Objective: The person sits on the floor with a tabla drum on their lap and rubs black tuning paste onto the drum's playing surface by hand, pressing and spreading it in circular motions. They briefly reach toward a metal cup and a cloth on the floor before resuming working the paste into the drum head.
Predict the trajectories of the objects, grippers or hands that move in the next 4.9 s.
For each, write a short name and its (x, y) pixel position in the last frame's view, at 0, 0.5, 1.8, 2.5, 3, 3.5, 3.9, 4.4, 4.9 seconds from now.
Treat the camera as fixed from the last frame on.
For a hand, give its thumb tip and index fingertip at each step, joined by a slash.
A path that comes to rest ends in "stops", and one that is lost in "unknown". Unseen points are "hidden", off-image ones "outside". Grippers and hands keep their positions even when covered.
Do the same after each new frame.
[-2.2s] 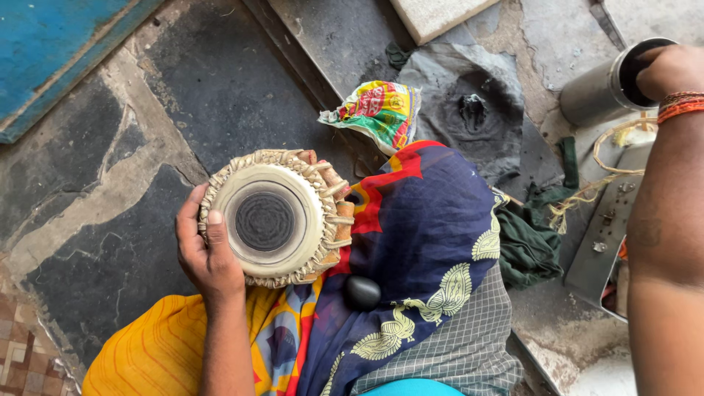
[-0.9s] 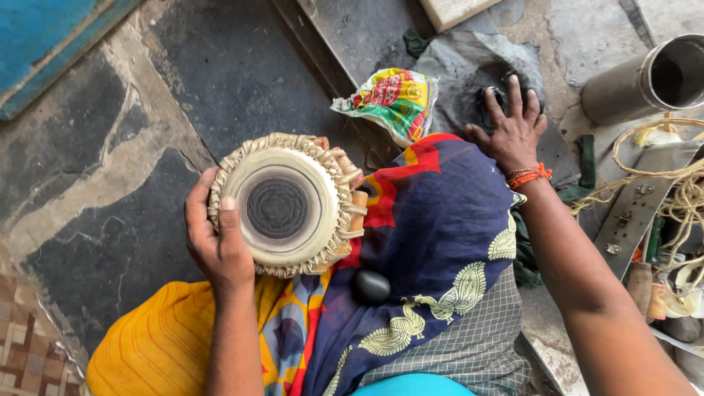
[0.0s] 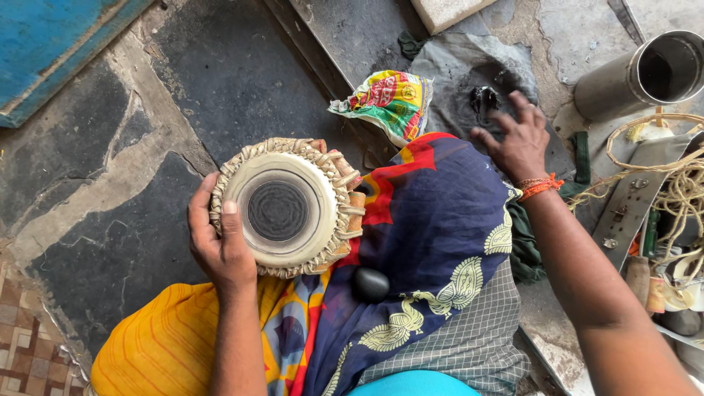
right hand: (470, 134)/(489, 108) (470, 145)/(486, 114) (466, 128)/(485, 98) (465, 135)/(477, 112) (468, 118)/(492, 85) (468, 128)/(486, 109) (464, 135)/(481, 111) (462, 132)/(484, 103) (465, 129)/(488, 102)

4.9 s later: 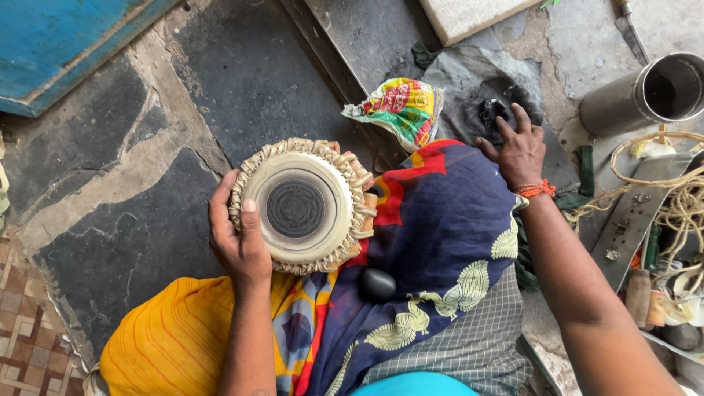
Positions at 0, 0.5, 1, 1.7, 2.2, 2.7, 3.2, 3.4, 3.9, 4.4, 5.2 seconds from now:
small tabla drum with braided rim and black center: (299, 207) (308, 202) (307, 206) (308, 190) (304, 191) (319, 194) (314, 209) (310, 211) (312, 211) (320, 198) (327, 194)
left hand: (247, 203)/(233, 175) (275, 210)/(235, 192) (273, 214)/(238, 193) (268, 191)/(239, 171) (272, 208)/(237, 192) (281, 140)/(278, 117) (276, 166)/(281, 143) (270, 171)/(276, 148) (272, 170)/(277, 148) (284, 151)/(286, 126) (298, 150)/(297, 120)
right hand: (473, 140)/(496, 115) (517, 124)/(512, 111) (497, 134)/(496, 102) outside unknown

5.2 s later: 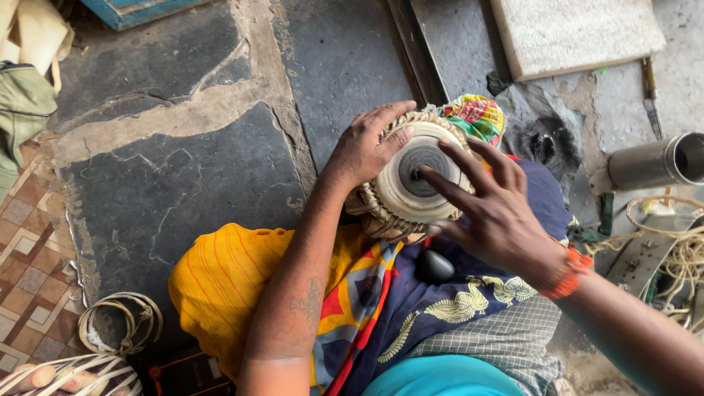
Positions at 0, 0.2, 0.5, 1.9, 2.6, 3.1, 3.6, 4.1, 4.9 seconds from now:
left hand: (409, 129)/(408, 104) (411, 130)/(409, 108) (408, 131)/(408, 110) (414, 126)/(411, 113) (409, 129)/(405, 113) (403, 134)/(396, 115) (398, 130)/(389, 112) (412, 128)/(409, 109) (413, 136)/(408, 115)
right hand: (431, 229)/(423, 175) (425, 237)/(418, 181) (428, 232)/(423, 178) (426, 238)/(419, 182) (501, 179)/(490, 173) (554, 150)/(554, 133) (595, 158)/(579, 141) (428, 225)/(418, 172) (420, 225)/(414, 172)

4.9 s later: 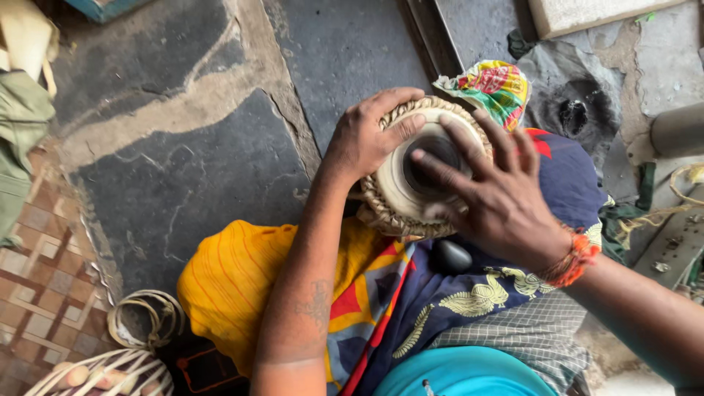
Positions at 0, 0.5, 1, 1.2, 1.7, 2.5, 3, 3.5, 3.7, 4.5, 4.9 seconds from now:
left hand: (423, 118)/(418, 93) (409, 120)/(388, 97) (431, 113)/(427, 94) (432, 115)/(426, 96) (434, 118)/(425, 100) (415, 116)/(406, 99) (430, 116)/(425, 92) (430, 118)/(423, 96) (428, 117)/(421, 96) (420, 115)/(415, 97) (421, 116)/(416, 98)
right hand: (434, 218)/(425, 161) (439, 206)/(434, 146) (439, 220)/(425, 164) (445, 232)/(436, 170) (439, 245)/(430, 184) (443, 231)/(442, 173) (451, 232)/(439, 172) (435, 232)/(424, 176) (449, 221)/(438, 166) (433, 211)/(424, 157) (429, 240)/(415, 185)

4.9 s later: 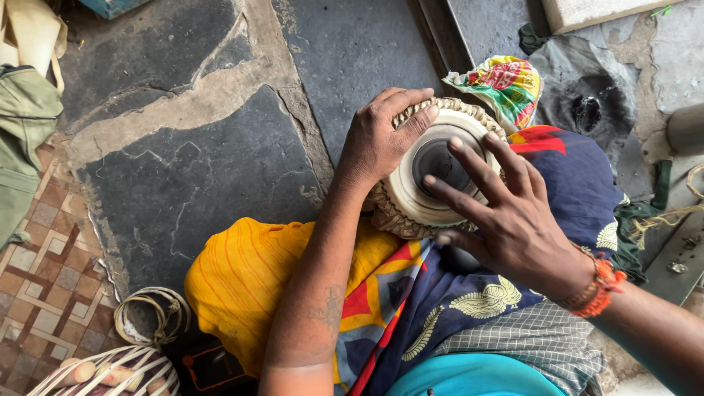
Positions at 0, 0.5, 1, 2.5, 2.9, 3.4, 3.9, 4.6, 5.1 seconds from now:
right hand: (441, 239)/(428, 182) (459, 233)/(448, 173) (446, 210)/(444, 153) (440, 227)/(434, 168) (443, 233)/(435, 175) (439, 231)/(431, 174) (443, 237)/(434, 178) (442, 232)/(428, 175) (453, 205)/(455, 149)

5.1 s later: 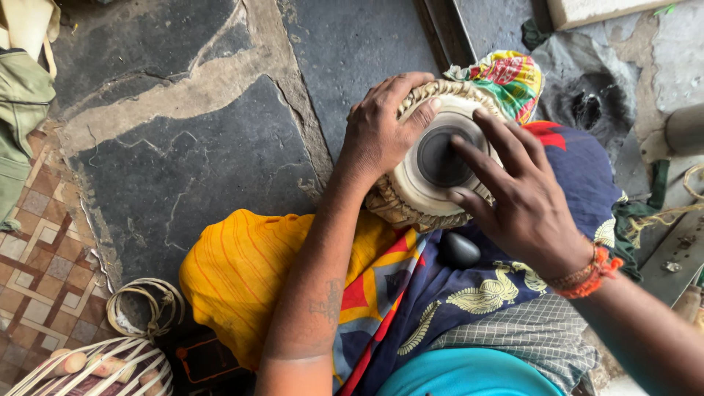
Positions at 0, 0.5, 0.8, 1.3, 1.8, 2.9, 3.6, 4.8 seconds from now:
right hand: (452, 198)/(455, 140) (476, 201)/(483, 142) (461, 219)/(468, 153) (446, 227)/(433, 164) (458, 231)/(448, 169) (448, 231)/(436, 174) (442, 214)/(433, 156) (456, 199)/(457, 147)

